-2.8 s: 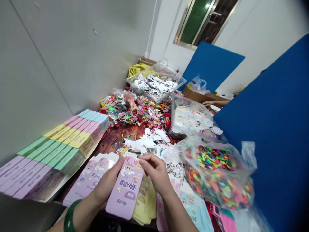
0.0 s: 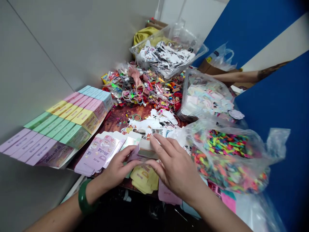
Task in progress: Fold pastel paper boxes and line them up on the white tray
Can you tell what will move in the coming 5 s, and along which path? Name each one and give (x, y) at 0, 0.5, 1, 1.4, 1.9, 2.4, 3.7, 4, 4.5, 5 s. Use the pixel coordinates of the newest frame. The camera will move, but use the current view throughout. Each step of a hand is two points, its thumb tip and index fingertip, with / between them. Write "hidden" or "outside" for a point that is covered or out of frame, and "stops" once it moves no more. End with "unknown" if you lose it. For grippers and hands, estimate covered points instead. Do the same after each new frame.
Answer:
purple paper box: (144, 152) (131, 149) (133, 150) (143, 155) (137, 156) (139, 157) (136, 152) (134, 148) (131, 145) (130, 156)
cut-out sticker: hidden (159, 132) (166, 123) (146, 141) hidden hidden hidden hidden hidden hidden
small white packaged trinket: hidden hidden hidden hidden hidden hidden hidden hidden (145, 105) (144, 141)
left hand: (139, 160)/(142, 149) (128, 152)/(128, 144) (130, 152)/(132, 144) (140, 157)/(142, 146) (134, 157)/(133, 146) (138, 158)/(136, 148) (133, 153)/(137, 143) (131, 148)/(135, 140) (129, 146)/(132, 139) (128, 157)/(131, 147)
right hand: (149, 162)/(148, 139) (161, 134)/(161, 130) (166, 126)/(165, 128) (154, 144)/(151, 143) (218, 142)/(216, 144) (224, 135)/(221, 137) (157, 108)/(156, 110) (143, 103)/(144, 103) (147, 103)/(150, 107) (147, 140)/(151, 142)

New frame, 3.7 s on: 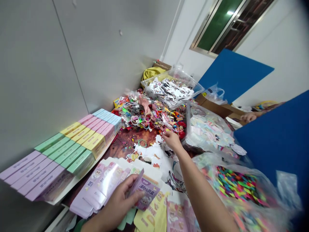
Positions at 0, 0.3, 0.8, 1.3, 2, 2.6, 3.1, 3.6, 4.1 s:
purple paper box: (146, 189) (144, 185) (142, 181) (142, 191) (148, 197) (149, 206) (148, 216) (152, 218) (139, 208)
small white packaged trinket: hidden hidden (154, 134) (161, 180) hidden hidden hidden hidden hidden
left hand: (144, 191)/(146, 177) (141, 184)/(144, 173) (139, 181)/(141, 172) (139, 197)/(141, 182) (149, 210)/(151, 196) (140, 212)/(150, 201) outside/(146, 223) (147, 229)/(152, 223) outside/(130, 223)
right hand: (164, 136)/(162, 138) (149, 129)/(149, 129) (157, 133)/(158, 135) (165, 180)/(167, 182) (164, 212)/(157, 210) (159, 223)/(160, 211) outside/(154, 228) outside/(155, 225) (146, 226)/(137, 214)

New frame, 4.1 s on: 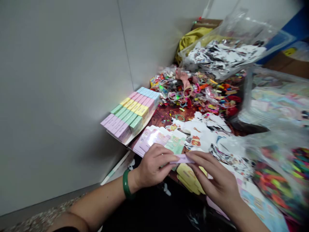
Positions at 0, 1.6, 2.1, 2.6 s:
purple paper box: (182, 159) (121, 140) (128, 163) (142, 208)
white tray of pastel boxes: (133, 111) (132, 110) (131, 121) (129, 141)
left hand: (172, 164)/(179, 160) (100, 130)/(106, 131) unknown
right hand: (192, 167)/(185, 155) (150, 113)/(148, 116) unknown

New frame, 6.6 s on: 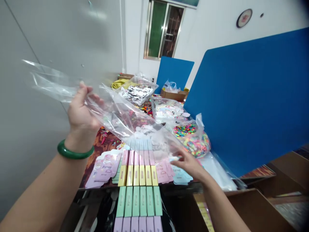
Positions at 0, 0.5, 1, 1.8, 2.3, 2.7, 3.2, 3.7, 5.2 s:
clear plastic bag: (109, 110) (131, 112) (138, 111) (138, 113) (138, 124) (142, 128) (148, 123) (146, 122) (145, 107)
left hand: (83, 85)/(89, 92) (93, 104)/(90, 104) (95, 106)/(94, 107) (107, 79)/(111, 88) (155, 104)/(154, 105) (143, 122)/(142, 120) (147, 121)/(147, 127) (139, 125)/(139, 115) (141, 84)/(142, 74)
right hand: (171, 160)/(169, 146) (175, 125)/(175, 127) (183, 114)/(189, 107) (170, 111)/(178, 102) (140, 111)/(144, 96) (150, 114)/(147, 104) (158, 115)/(159, 106) (160, 121)/(163, 109) (132, 109)/(139, 92)

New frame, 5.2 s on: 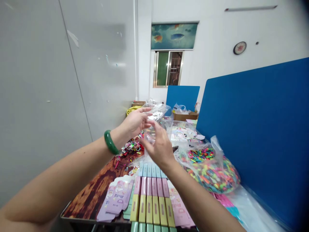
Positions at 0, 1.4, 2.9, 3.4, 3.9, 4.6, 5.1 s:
clear plastic bag: (155, 134) (151, 133) (155, 143) (155, 142) (156, 150) (155, 151) (158, 154)
left hand: (151, 117)/(152, 109) (156, 96)/(164, 104) unknown
right hand: (145, 136)/(150, 123) (152, 118)/(146, 108) (172, 132)/(170, 134) (167, 159)/(161, 155) unknown

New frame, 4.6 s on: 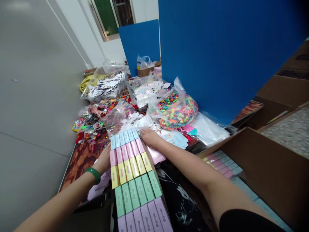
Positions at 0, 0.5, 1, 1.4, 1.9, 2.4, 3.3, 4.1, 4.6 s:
white tray of pastel boxes: (131, 169) (131, 169) (131, 169) (131, 169) (131, 169) (132, 176) (132, 176) (132, 177) (133, 186)
clear plastic bag: (123, 119) (122, 121) (119, 119) (116, 124) (122, 131) (124, 138) (127, 143) (128, 149) (132, 165)
left hand: (118, 154)/(125, 149) (104, 155)/(100, 146) (106, 144)/(110, 144) (104, 155)/(108, 152) (111, 179)/(106, 170) (113, 159)/(113, 149) (110, 155)/(114, 149) (115, 165)/(118, 167) (120, 215)/(125, 205)
right hand: (142, 138)/(141, 137) (145, 137)/(142, 131) (139, 130)/(137, 132) (146, 136)/(143, 137) (150, 153)/(147, 145) (142, 145)/(141, 137) (142, 142)/(144, 139) (143, 150)/(145, 149) unknown

